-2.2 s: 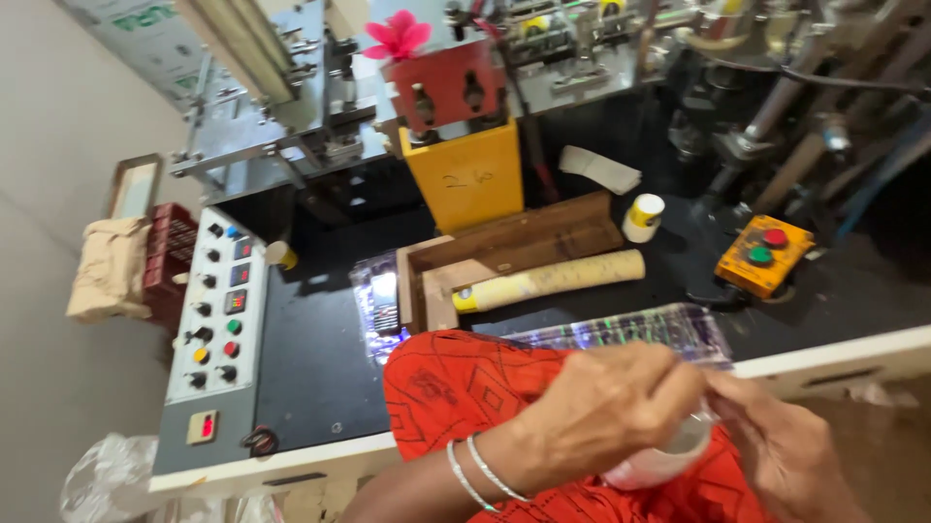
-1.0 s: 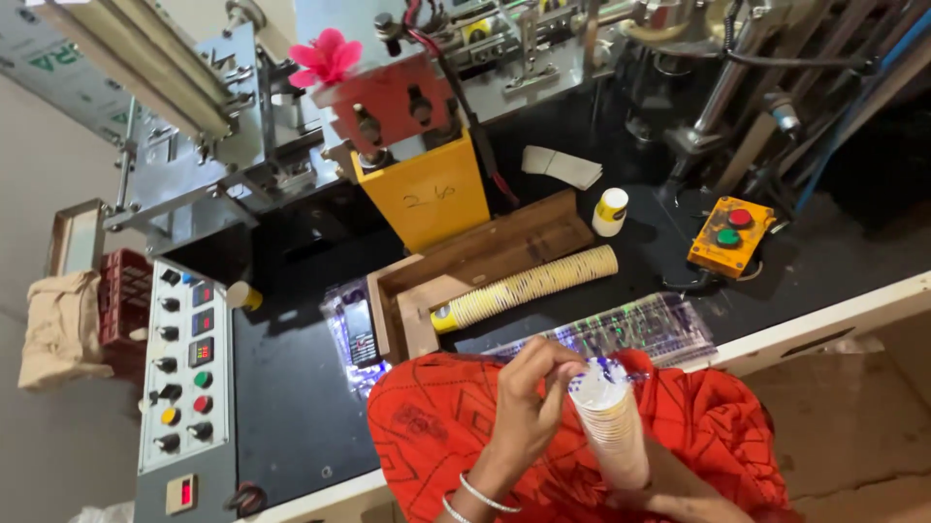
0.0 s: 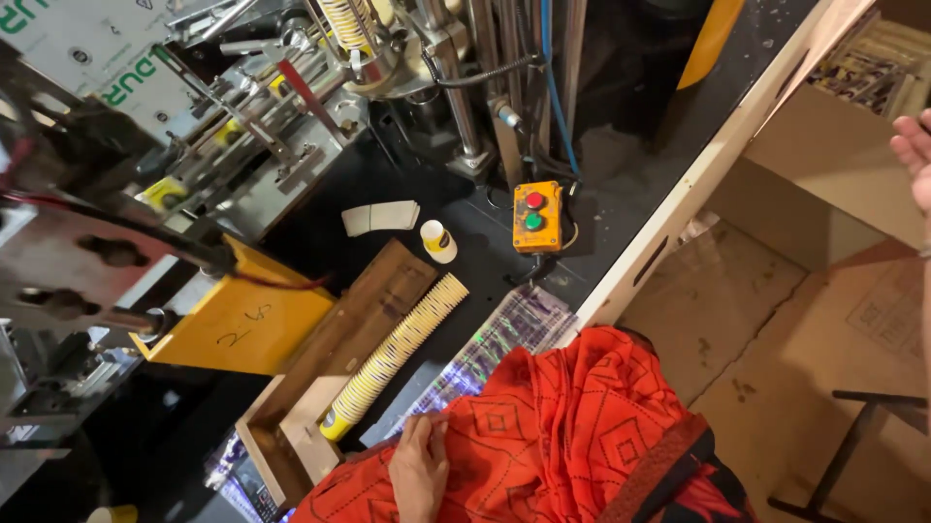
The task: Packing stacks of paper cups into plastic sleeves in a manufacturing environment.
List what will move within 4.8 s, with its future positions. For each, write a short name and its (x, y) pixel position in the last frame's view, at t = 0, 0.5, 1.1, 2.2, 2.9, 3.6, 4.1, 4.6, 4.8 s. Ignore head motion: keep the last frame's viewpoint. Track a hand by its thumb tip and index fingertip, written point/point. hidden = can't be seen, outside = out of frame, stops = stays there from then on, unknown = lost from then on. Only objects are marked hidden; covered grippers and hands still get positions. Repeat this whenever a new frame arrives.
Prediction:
long stack of yellow paper cups: (394, 356) (394, 356) (443, 354) (354, 379) stops
small stack of yellow paper cups: (438, 241) (438, 241) (438, 241) (438, 241) (445, 259) (477, 333) (452, 333) (386, 398) (363, 408)
left hand: (442, 422)/(442, 418) (391, 402)/(372, 396) (385, 431)/(369, 411) (404, 363)/(407, 311) (447, 334)/(414, 297) (437, 327)/(429, 309) (446, 348)/(446, 330) (457, 352)/(444, 335) (440, 336)/(431, 329)
right hand: outside/(915, 125) (589, 349)/(584, 341) (510, 293)/(511, 297) (431, 317)/(431, 305) (453, 271)/(463, 238) (507, 334)/(476, 304) (474, 387)/(463, 364) (522, 303)/(512, 275) (460, 210)/(455, 170)

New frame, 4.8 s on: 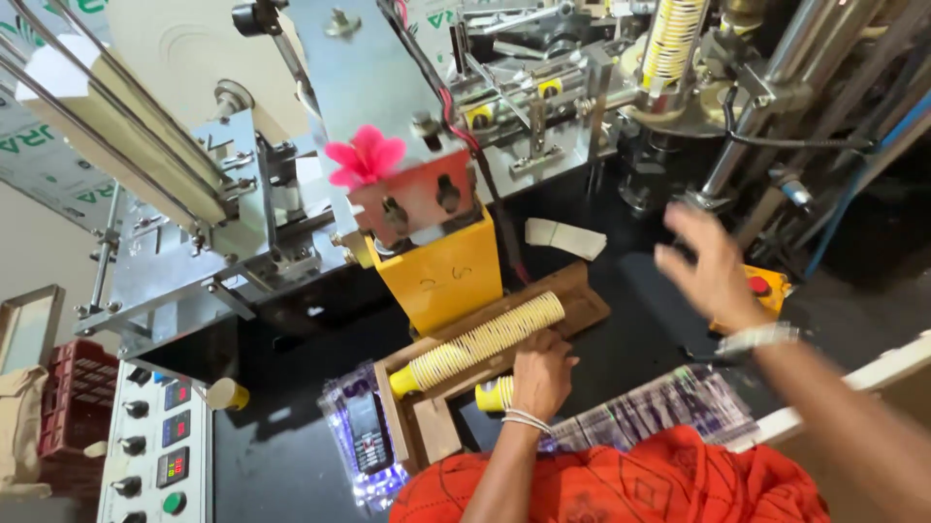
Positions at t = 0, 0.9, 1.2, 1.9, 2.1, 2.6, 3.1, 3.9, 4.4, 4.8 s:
small stack of yellow paper cups: (499, 394) (499, 394) (499, 394) (486, 429) (473, 432) hidden hidden hidden hidden hidden
long stack of yellow paper cups: (673, 44) (690, 59) (695, 64) (642, 354) (590, 363) (568, 388) (561, 383) stops
clear purple-printed plastic sleeve: hidden hidden hidden hidden hidden hidden (663, 433) (650, 437) (641, 444) (628, 448)
left hand: (572, 363)/(566, 352) (580, 356)/(579, 351) (581, 346)/(580, 345) (541, 465)/(526, 430) (539, 467)/(524, 431) (586, 474)/(568, 449) (598, 480)/(606, 434) (630, 422)/(625, 403) (623, 426)/(625, 418) (612, 424)/(617, 418)

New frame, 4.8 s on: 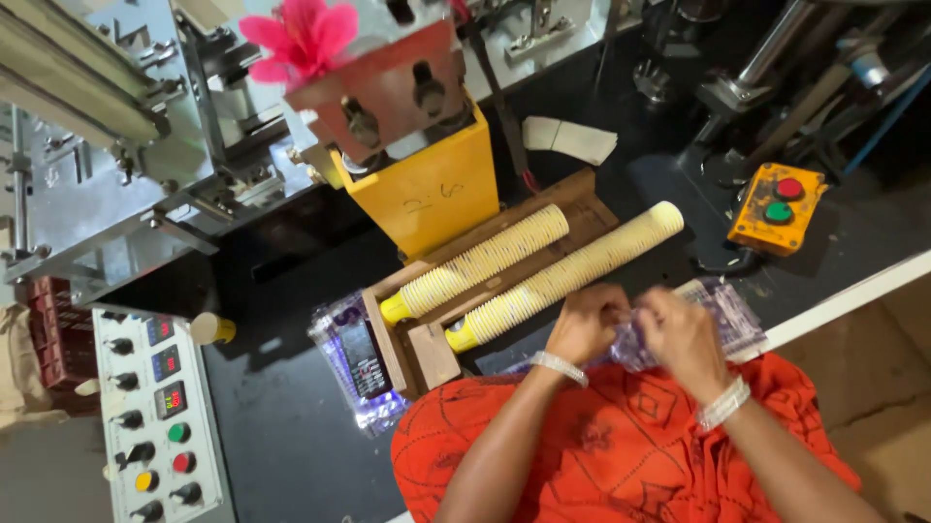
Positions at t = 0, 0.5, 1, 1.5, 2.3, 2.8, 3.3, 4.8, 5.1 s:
long stack of yellow paper cups: (476, 263) (476, 263) (501, 249) (669, 433) outside (698, 464) (672, 463) outside outside
clear purple-printed plastic sleeve: (630, 334) (514, 325) (508, 332) (611, 372) (770, 389) (668, 332) (655, 447) outside outside
left hand: (615, 312)/(620, 307) (465, 275)/(459, 275) (434, 279)/(426, 283) (624, 359)/(618, 350) (720, 406)/(744, 407) (752, 483)/(754, 477) (683, 513)/(682, 506) outside (777, 498)/(763, 481)
right hand: (650, 294)/(649, 285) (594, 302)/(587, 295) (569, 258)/(579, 214) (660, 382)/(635, 332) (694, 455)/(634, 412) (684, 368)/(662, 346) (706, 502)/(706, 488) outside outside

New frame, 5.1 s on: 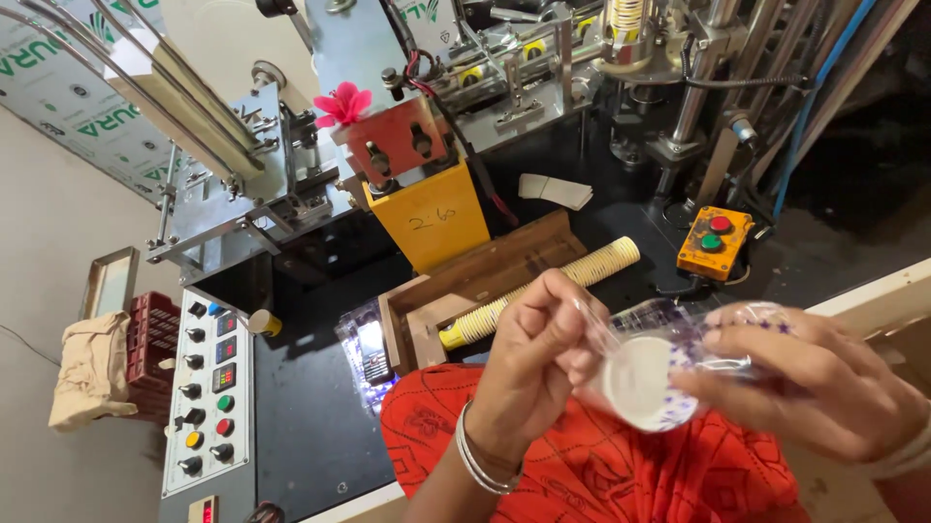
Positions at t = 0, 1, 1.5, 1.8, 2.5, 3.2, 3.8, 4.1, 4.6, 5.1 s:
long stack of yellow paper cups: (644, 382) (671, 369) (683, 386) (673, 375) (710, 472) (626, 108) (615, 387) (646, 428) (629, 416) (641, 397)
clear purple-printed plastic sleeve: (652, 370) (683, 373) (688, 381) (679, 375) (719, 469) (636, 120) (624, 381) (646, 425) (629, 413) (646, 394)
left hand: (558, 302)/(568, 311) (650, 412)/(669, 347) (647, 439)/(733, 424) (629, 391)/(684, 327) (627, 449)/(655, 422) (600, 301)/(593, 318) (618, 364)/(648, 345) (648, 378)/(647, 383) (638, 364)/(639, 365) (649, 384)/(642, 372)
right hand: (725, 384)/(703, 375) (758, 378)/(745, 341) (760, 374)/(737, 343) (751, 394)/(729, 358) (795, 464)/(765, 430) (731, 267)/(729, 253) (720, 374)/(687, 361) (654, 358)/(628, 336) (653, 375)/(638, 335) (679, 359)/(676, 341)

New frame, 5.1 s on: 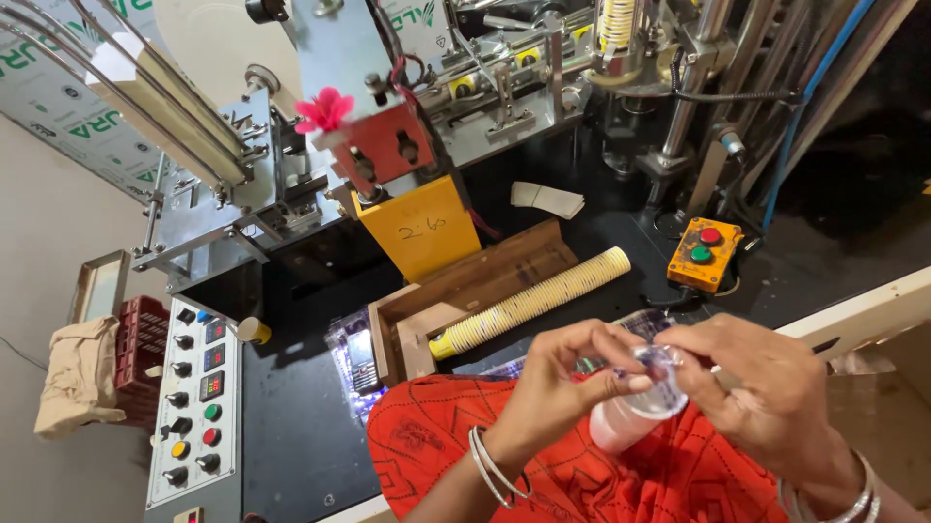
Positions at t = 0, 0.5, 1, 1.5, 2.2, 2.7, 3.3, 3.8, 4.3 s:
long stack of yellow paper cups: (636, 398) (635, 394) (638, 424) (653, 431) (831, 396) hidden hidden hidden hidden
long stack of yellow paper cups: (529, 304) (529, 304) (529, 304) (529, 304) (529, 304) (529, 304) (529, 304) (543, 313) (550, 295)
clear purple-printed plastic sleeve: (640, 395) (635, 394) (638, 424) (653, 431) (831, 396) hidden hidden hidden hidden
left hand: (643, 385)/(637, 373) (624, 386)/(616, 383) (616, 367)/(608, 369) (621, 389)/(634, 377) (597, 384)/(602, 375) (516, 426)/(509, 422) (536, 423)/(525, 416) (467, 387)/(453, 352) (462, 363)/(459, 335)
right hand: (674, 361)/(671, 342) (617, 461)/(609, 346) (661, 369)/(651, 311) (693, 432)/(680, 389) (769, 427)/(790, 410) outside (888, 420)/(891, 406) (610, 318)/(627, 288) (632, 264)/(640, 253)

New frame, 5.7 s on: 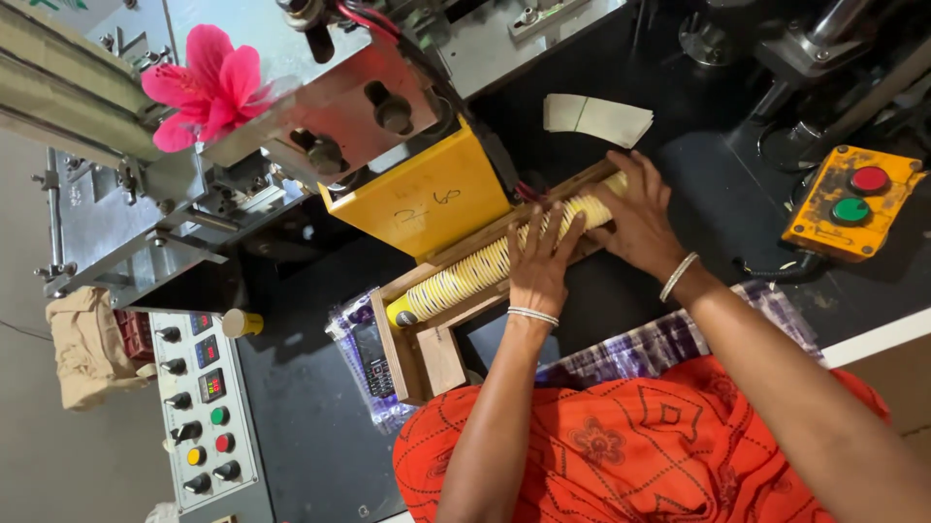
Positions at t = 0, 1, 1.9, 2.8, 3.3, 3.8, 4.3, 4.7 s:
long stack of yellow paper cups: (506, 254) (487, 307) stops
short stack of yellow paper cups: (611, 189) (512, 363) stops
clear purple-printed plastic sleeve: hidden (686, 334) (681, 380) (702, 377) (700, 397) (692, 405) (677, 386) (660, 371)
left hand: (551, 266)/(582, 213) (608, 359)/(612, 324) (669, 382)/(675, 364) (685, 362)/(673, 347) (702, 380)/(695, 368) (679, 382)/(684, 370) (665, 371)/(669, 364) (644, 349)/(649, 343)
right hand: (595, 236)/(590, 190) (742, 345)/(762, 313) (698, 384)/(691, 362) (719, 384)/(761, 396) (705, 404)/(725, 400) (708, 391)/(716, 371) (694, 369)/(693, 354) (672, 339)/(673, 329)

